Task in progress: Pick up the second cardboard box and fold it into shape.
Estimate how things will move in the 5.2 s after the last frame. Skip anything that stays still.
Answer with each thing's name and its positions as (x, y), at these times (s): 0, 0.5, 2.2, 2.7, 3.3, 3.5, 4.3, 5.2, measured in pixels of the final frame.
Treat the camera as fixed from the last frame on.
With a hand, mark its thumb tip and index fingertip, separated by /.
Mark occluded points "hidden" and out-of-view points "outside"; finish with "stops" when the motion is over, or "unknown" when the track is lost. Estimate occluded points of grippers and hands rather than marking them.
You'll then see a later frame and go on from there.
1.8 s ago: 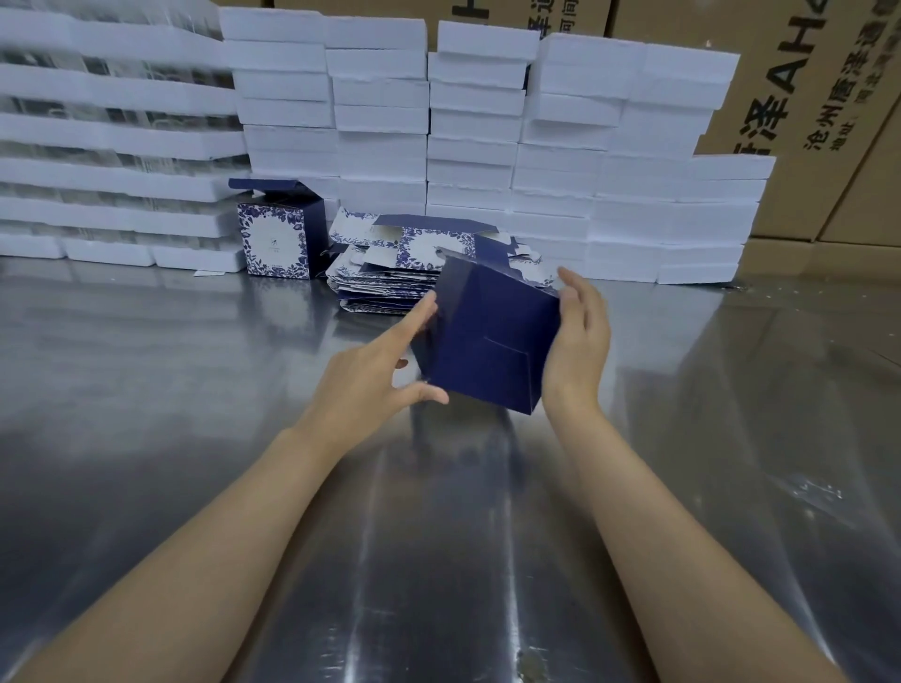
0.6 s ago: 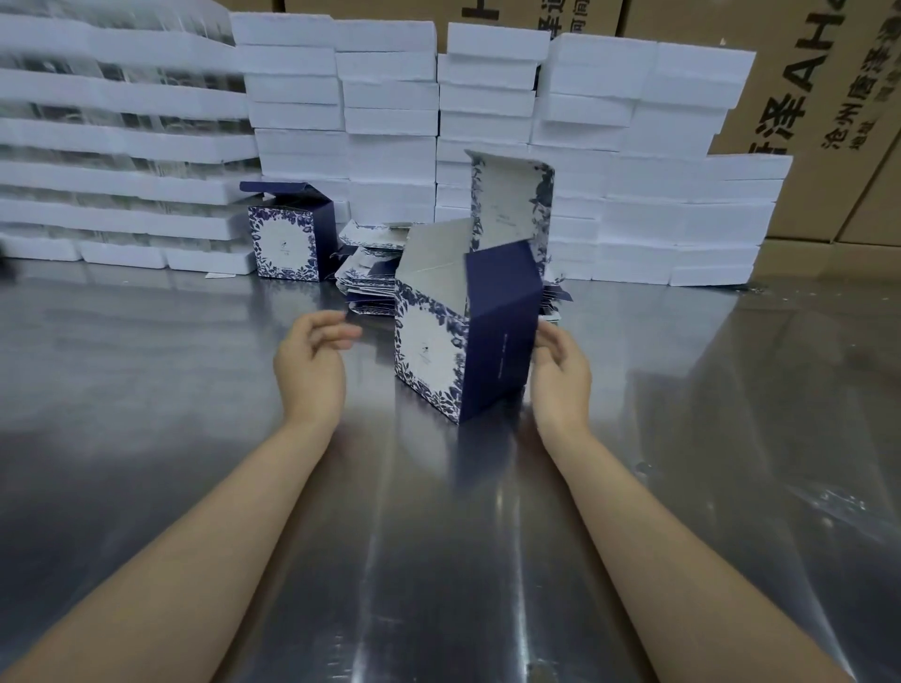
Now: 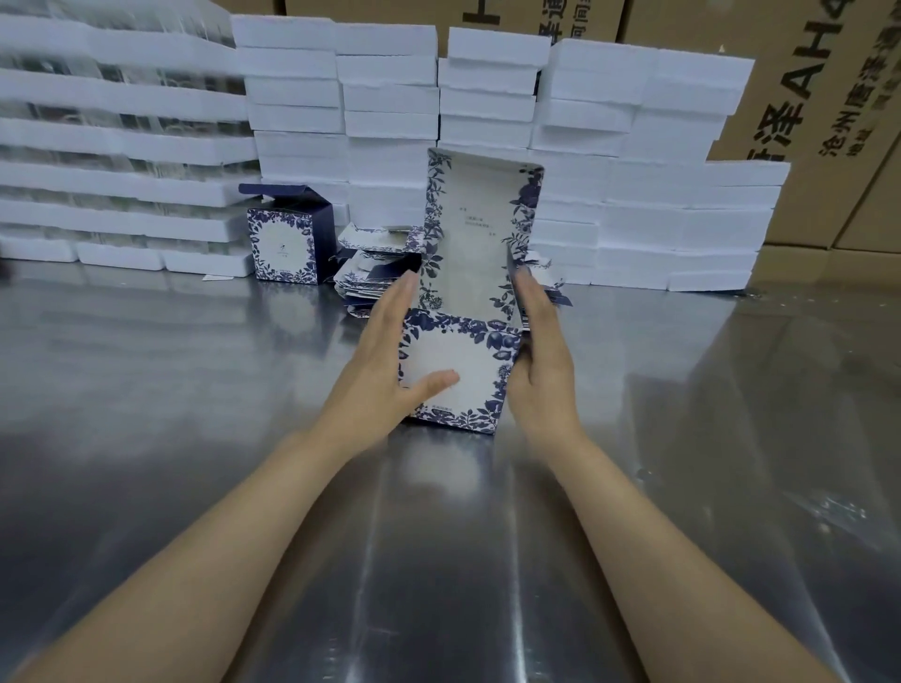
navy and white floral cardboard box: (459, 352) (454, 357) (471, 368) (472, 362) (460, 363) (454, 363) (436, 362) (444, 355)
left hand: (456, 366)/(406, 267) (416, 266)/(435, 284) (431, 276)/(418, 309) (414, 277)/(432, 269) (435, 312)/(439, 303) (422, 288)/(433, 289) (423, 271)/(422, 264) (426, 306)/(428, 299)
right hand: (530, 363)/(518, 279) (520, 326)/(494, 325) (530, 274)/(532, 308) (514, 291)/(494, 265) (473, 300)/(466, 288) (464, 321)/(451, 299) (458, 273)/(454, 264) (486, 290)/(476, 291)

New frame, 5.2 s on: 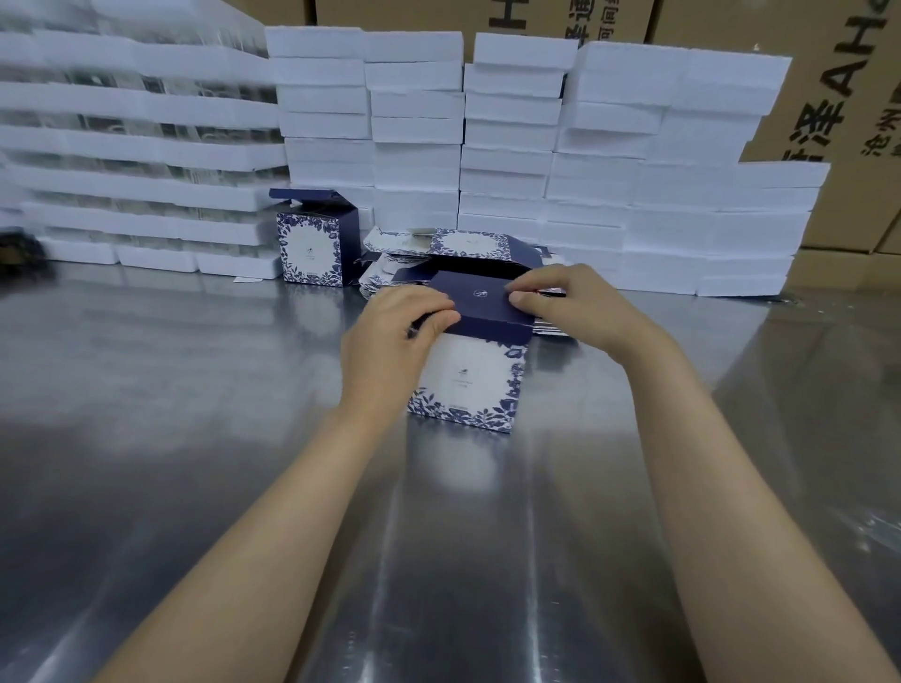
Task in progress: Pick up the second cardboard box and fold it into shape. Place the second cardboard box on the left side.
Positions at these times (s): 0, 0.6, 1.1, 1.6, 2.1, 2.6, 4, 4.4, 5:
navy and white floral cardboard box: (469, 358) (472, 350) (465, 356) (471, 362) (475, 365) (479, 357) (398, 315) (369, 302) (338, 290)
left hand: (452, 309)/(454, 302) (491, 309)/(412, 271) (419, 306)/(428, 286) (446, 312)/(435, 278) (452, 315)/(441, 276) (423, 287)/(391, 263) (369, 299)/(321, 291) (334, 315)/(274, 322) (391, 322)/(280, 292)
right hand: (512, 294)/(501, 294) (477, 301)/(509, 265) (507, 303)/(523, 307) (508, 316)/(494, 265) (522, 303)/(509, 265) (529, 307)/(521, 278) (496, 357)/(498, 329) (471, 377)/(467, 334) (469, 378)/(454, 373)

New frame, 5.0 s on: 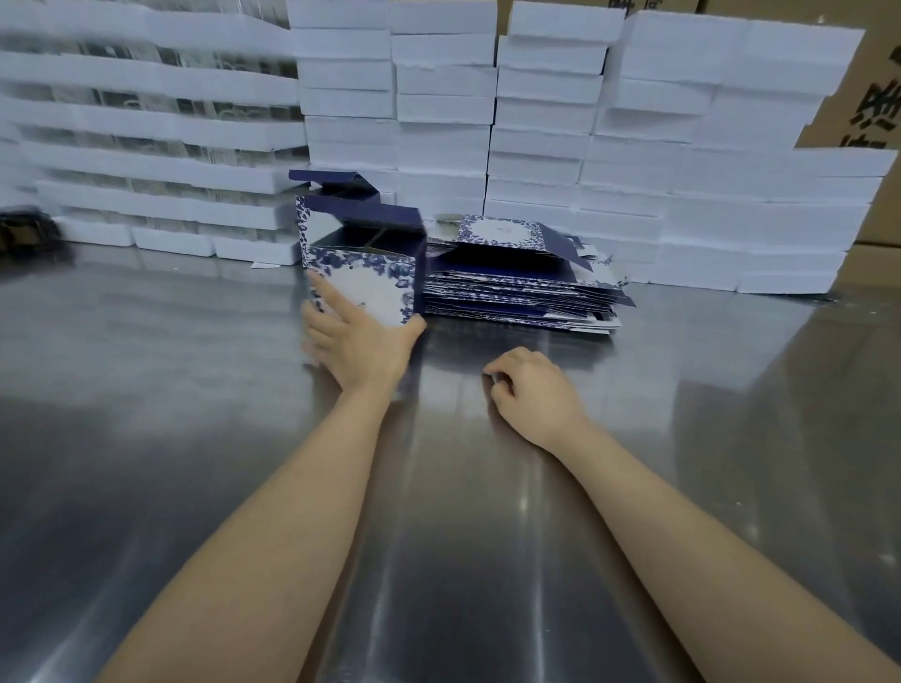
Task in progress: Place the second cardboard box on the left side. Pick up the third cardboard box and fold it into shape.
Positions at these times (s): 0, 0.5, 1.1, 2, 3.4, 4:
navy and white floral cardboard box: (366, 282) (330, 254) (323, 249) (321, 238) (321, 247) (321, 247)
navy and white floral cardboard box: (498, 234) (498, 234) (498, 234) (498, 234) (497, 240) (568, 210)
left hand: (418, 315)/(302, 281) (371, 294)/(306, 262) (365, 298)/(365, 266) (357, 262)/(272, 240) (503, 364)/(507, 369) (433, 308)/(435, 295)
right hand: (501, 378)/(484, 371) (496, 377)/(484, 373) (495, 375)/(482, 370) (494, 373)/(479, 368) (528, 293)/(522, 265) (670, 290)/(665, 262)

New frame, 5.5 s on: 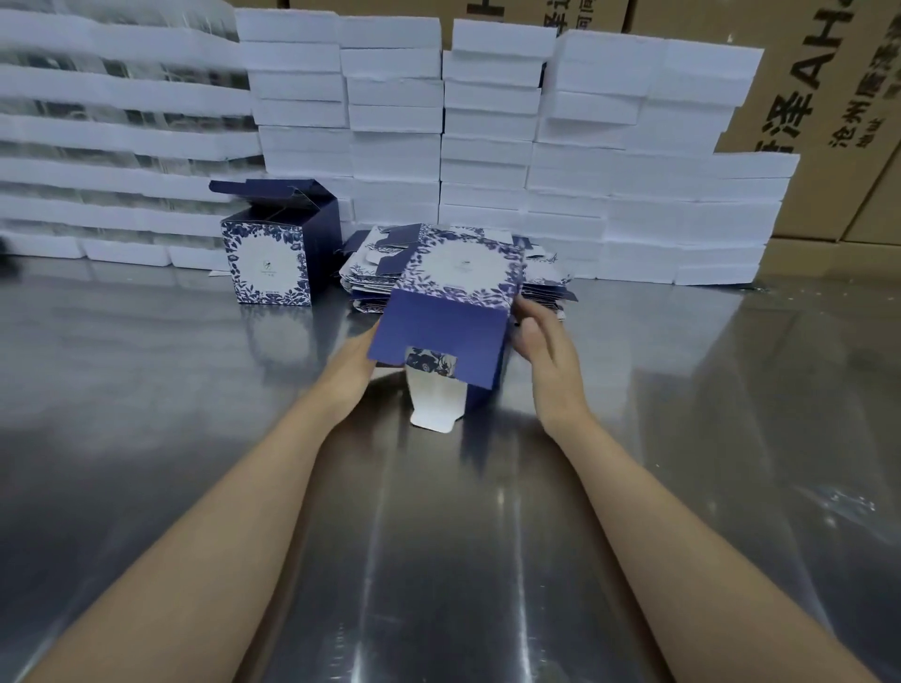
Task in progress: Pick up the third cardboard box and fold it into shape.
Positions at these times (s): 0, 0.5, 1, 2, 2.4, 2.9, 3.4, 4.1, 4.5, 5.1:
navy and white floral cardboard box: (450, 310) (428, 307) (427, 318) (488, 306) (470, 296) (433, 303) (448, 297) (456, 311) (458, 310) (478, 312)
left hand: (398, 319)/(413, 331) (362, 347)/(369, 362) (364, 306)/(354, 258) (429, 305)/(390, 235) (393, 290)/(386, 288) (344, 272)/(343, 307) (399, 305)/(386, 250) (451, 354)/(453, 286) (439, 372)/(435, 291) (449, 351)/(431, 317)
right hand: (524, 319)/(514, 300) (440, 366)/(499, 284) (489, 323)/(506, 272) (578, 313)/(553, 320) (558, 319)/(549, 300) (474, 330)/(484, 304) (499, 330)/(507, 288) (540, 335)/(514, 278) (520, 340)/(485, 313) (525, 339)/(516, 300)

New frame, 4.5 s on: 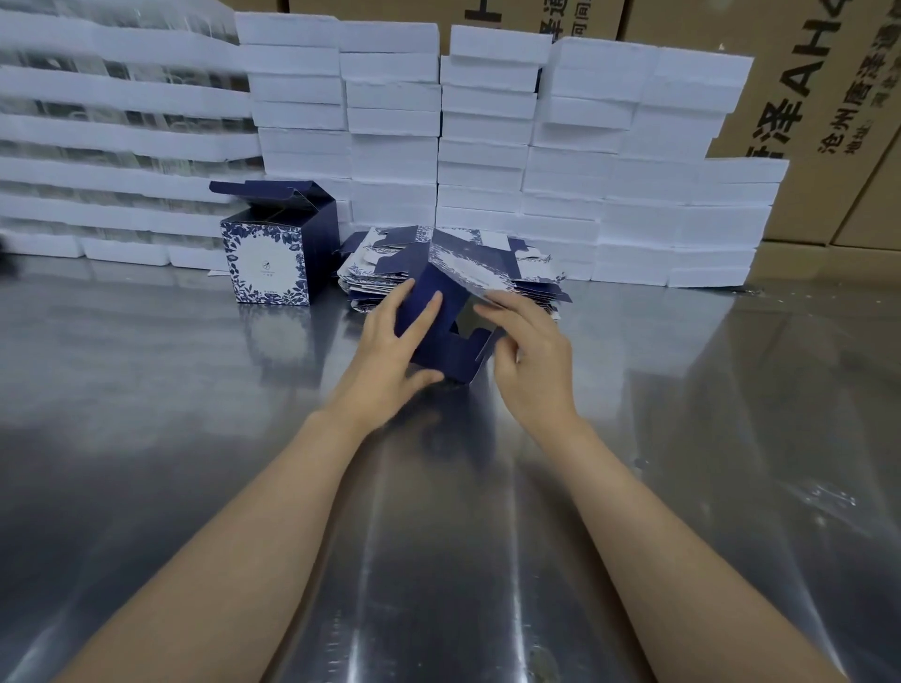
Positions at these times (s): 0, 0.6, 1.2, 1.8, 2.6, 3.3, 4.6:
navy and white floral cardboard box: (453, 310) (473, 312) (456, 324) (475, 338) (475, 337) (451, 329) (478, 338)
left hand: (435, 371)/(432, 291) (445, 350)/(427, 317) (432, 342)/(411, 304) (441, 352)/(431, 305) (440, 340)/(428, 315) (409, 347)/(402, 327) (470, 362)/(392, 274)
right hand: (514, 339)/(480, 313) (519, 339)/(510, 300) (464, 353)/(481, 310) (489, 336)/(511, 305) (498, 328)/(510, 300) (497, 365)/(486, 362) (542, 310)/(567, 287)

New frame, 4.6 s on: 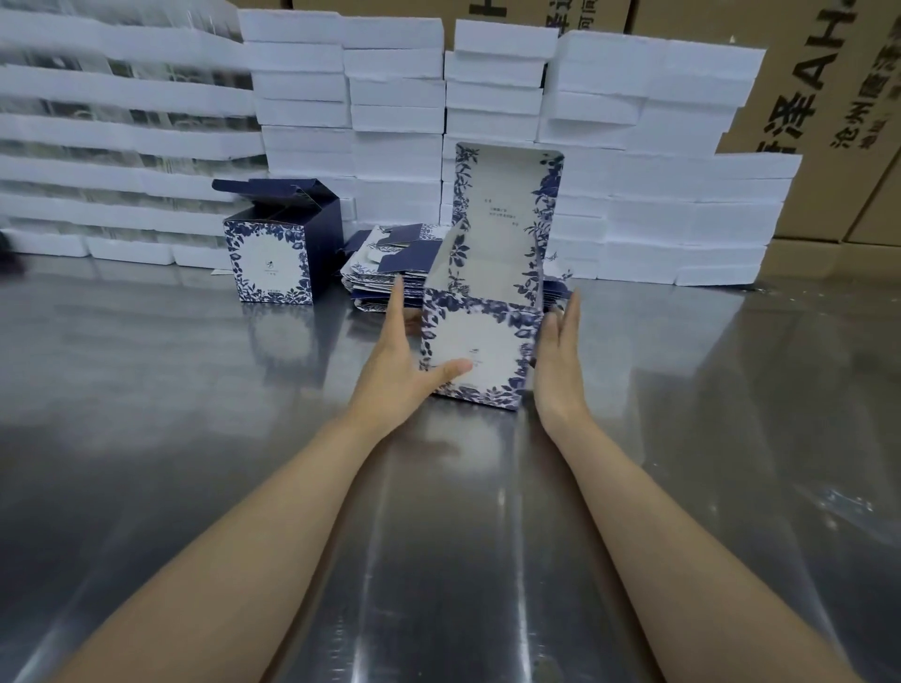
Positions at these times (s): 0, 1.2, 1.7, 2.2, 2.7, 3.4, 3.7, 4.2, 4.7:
navy and white floral cardboard box: (481, 338) (477, 372) (476, 375) (478, 379) (478, 371) (468, 364) (467, 362) (472, 358) (451, 358)
left hand: (473, 362)/(395, 273) (425, 315)/(448, 282) (413, 306)/(406, 305) (402, 278)/(425, 270) (417, 295)/(431, 285) (438, 283)/(449, 290) (431, 279)/(449, 286) (451, 297)/(456, 299) (426, 302)/(430, 286)
right hand: (547, 309)/(573, 285) (526, 320)/(518, 278) (519, 298)/(521, 283) (523, 292)/(507, 292) (566, 299)/(548, 292) (515, 293)/(496, 296) (525, 287)/(499, 293) (537, 311)/(511, 308) (439, 333)/(455, 309)

